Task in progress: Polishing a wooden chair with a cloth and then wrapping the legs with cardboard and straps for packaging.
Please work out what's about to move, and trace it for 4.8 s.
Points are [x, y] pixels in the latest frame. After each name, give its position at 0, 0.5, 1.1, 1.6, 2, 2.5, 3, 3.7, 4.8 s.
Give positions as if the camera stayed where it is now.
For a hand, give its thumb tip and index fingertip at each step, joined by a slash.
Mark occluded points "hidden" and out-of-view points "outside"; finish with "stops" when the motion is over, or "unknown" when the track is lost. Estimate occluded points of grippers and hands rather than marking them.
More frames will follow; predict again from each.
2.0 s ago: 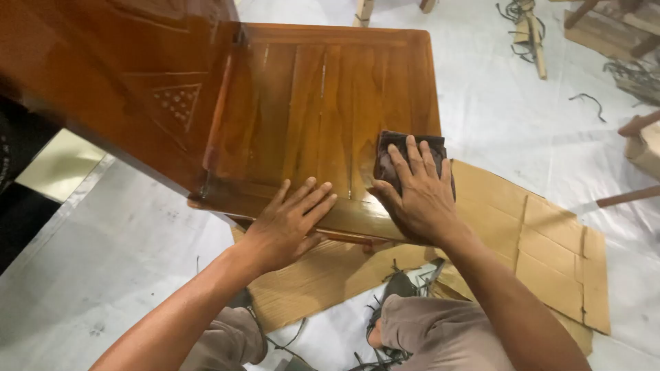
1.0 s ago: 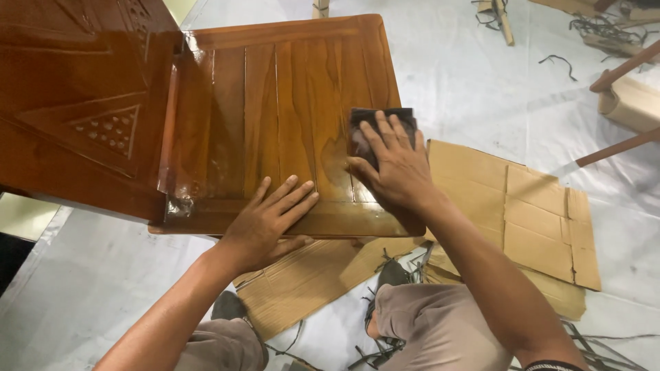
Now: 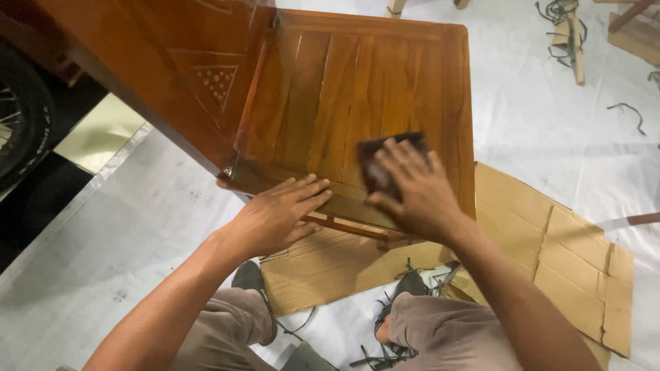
dark brown polishing cloth: [395, 167] [363, 162] [356, 155] [313, 151] [287, 157] [287, 171] [348, 134] [352, 121] [292, 95]
left hand: [317, 231]/[329, 194] [308, 225]/[315, 191] [275, 224]/[278, 182] [249, 185]/[233, 164] [244, 185]/[238, 160] [240, 188]/[236, 162] [269, 195]/[252, 203] [297, 216]/[296, 153] [310, 199]/[301, 153]
right hand: [371, 201]/[377, 153] [346, 203]/[348, 153] [335, 189]/[341, 140] [294, 191]/[293, 140] [253, 199]/[262, 150] [252, 216]/[261, 165] [324, 162]/[329, 122] [324, 146]/[334, 107] [270, 122]/[272, 90]

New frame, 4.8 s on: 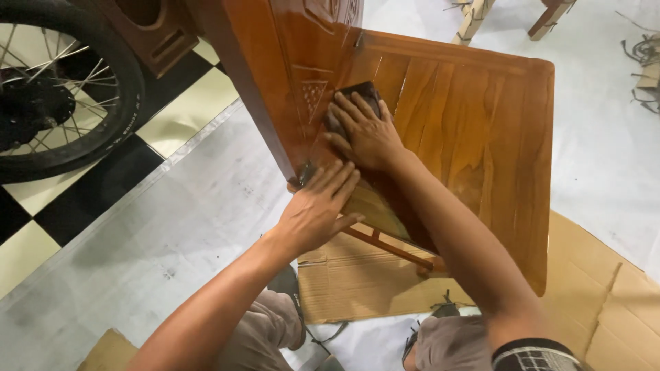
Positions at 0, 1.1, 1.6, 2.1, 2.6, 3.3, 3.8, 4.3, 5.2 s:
dark brown polishing cloth: [353, 113] [441, 174] [452, 186] [458, 190] [448, 187] [499, 171] [496, 170] [481, 140] [384, 105]
left hand: [359, 217]/[357, 172] [378, 228]/[376, 180] [393, 234]/[396, 189] [403, 241]/[406, 193] [405, 243]/[413, 202] [410, 236]/[412, 198] [408, 237]/[414, 199] [408, 240]/[415, 200] [371, 182]/[348, 141]
right hand: [329, 137]/[333, 106] [414, 207]/[422, 163] [425, 223]/[435, 176] [430, 220]/[440, 177] [422, 220]/[436, 176] [461, 183]/[480, 156] [459, 184]/[482, 155] [443, 157]/[469, 127] [365, 132]/[366, 102]

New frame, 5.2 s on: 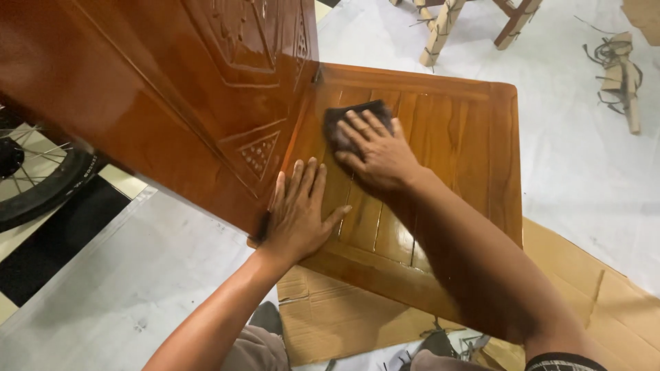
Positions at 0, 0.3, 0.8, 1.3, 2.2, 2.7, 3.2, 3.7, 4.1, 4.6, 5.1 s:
dark brown polishing cloth: [357, 128] [329, 115] [330, 81] [374, 78] [478, 137] [500, 115] [502, 117] [506, 241] [478, 276] [468, 292] [468, 292]
left hand: [348, 209]/[322, 167] [350, 204]/[323, 166] [350, 200]/[331, 159] [347, 199]/[329, 157] [338, 196]/[327, 161] [390, 223]/[382, 179] [399, 229]/[388, 180] [407, 253]/[397, 202] [402, 305]/[404, 242] [400, 283]/[399, 246] [360, 263]/[372, 241]
right hand: [340, 157]/[339, 125] [316, 151]/[312, 126] [316, 118]/[308, 96] [358, 103]/[359, 81] [443, 168]/[445, 138] [453, 146]/[459, 122] [459, 136]/[468, 112] [456, 259]/[468, 219] [459, 260]/[462, 237] [468, 201]/[476, 212] [463, 210]/[462, 221]

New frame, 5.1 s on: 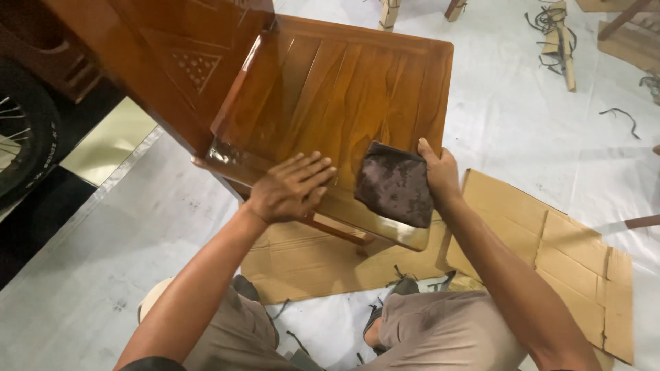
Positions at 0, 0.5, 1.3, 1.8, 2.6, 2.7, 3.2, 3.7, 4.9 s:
dark brown polishing cloth: [395, 184] [395, 184] [395, 184] [320, 186] [211, 79] [205, 75] [180, 52] [220, 37] [255, 16]
glossy carved wooden chair: [273, 103] [277, 105] [293, 113] [295, 86] stops
left hand: [324, 187]/[334, 167] [286, 195]/[303, 176] [291, 195]/[293, 187] [282, 154]/[283, 149] [238, 129]/[236, 128] [234, 124]/[233, 122] [196, 99]/[193, 98] [221, 105]/[214, 86] [258, 131]/[235, 89]
right hand: [416, 139]/[419, 154] [410, 187]/[412, 181] [363, 284]/[374, 235] [338, 212]/[331, 175] [220, 107]/[216, 98] [213, 103]/[213, 92] [185, 102]/[177, 82] [224, 65]/[219, 36] [238, 58]/[250, 20]

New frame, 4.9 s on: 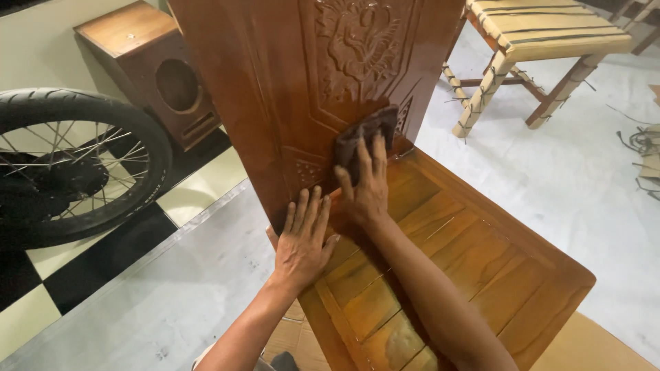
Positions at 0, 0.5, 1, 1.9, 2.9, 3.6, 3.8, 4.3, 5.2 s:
dark brown polishing cloth: [366, 140] [390, 133] [407, 133] [405, 135] [428, 88] [432, 73] [380, 102] [372, 108] [340, 105]
right hand: [338, 169]/[359, 140] [360, 156]/[387, 129] [384, 147]/[410, 126] [387, 145]/[404, 125] [400, 104]/[429, 72] [402, 89]/[434, 58] [354, 142]/[367, 108] [343, 148]/[361, 110] [311, 148]/[326, 104]

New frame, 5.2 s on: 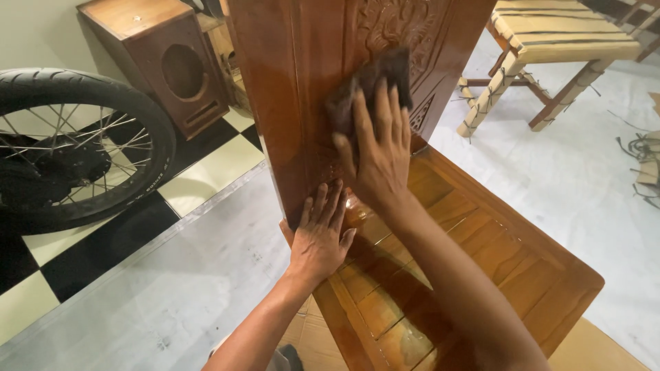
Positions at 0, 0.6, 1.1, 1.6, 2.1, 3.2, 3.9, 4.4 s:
dark brown polishing cloth: [369, 95] [366, 83] [307, 87] [316, 76] [349, 105] [374, 129] [391, 93] [456, 75]
left hand: [354, 233]/[345, 192] [357, 232]/[348, 191] [355, 229]/[347, 193] [349, 230]/[341, 190] [355, 229]/[343, 199] [354, 232]/[344, 189] [365, 234]/[361, 199] [366, 228]/[358, 195]
right hand: [335, 138]/[354, 93] [323, 132]/[346, 86] [283, 142]/[275, 109] [286, 132]/[294, 90] [317, 161]/[332, 114] [340, 166]/[365, 125] [366, 133]/[376, 97] [427, 96]/[454, 65]

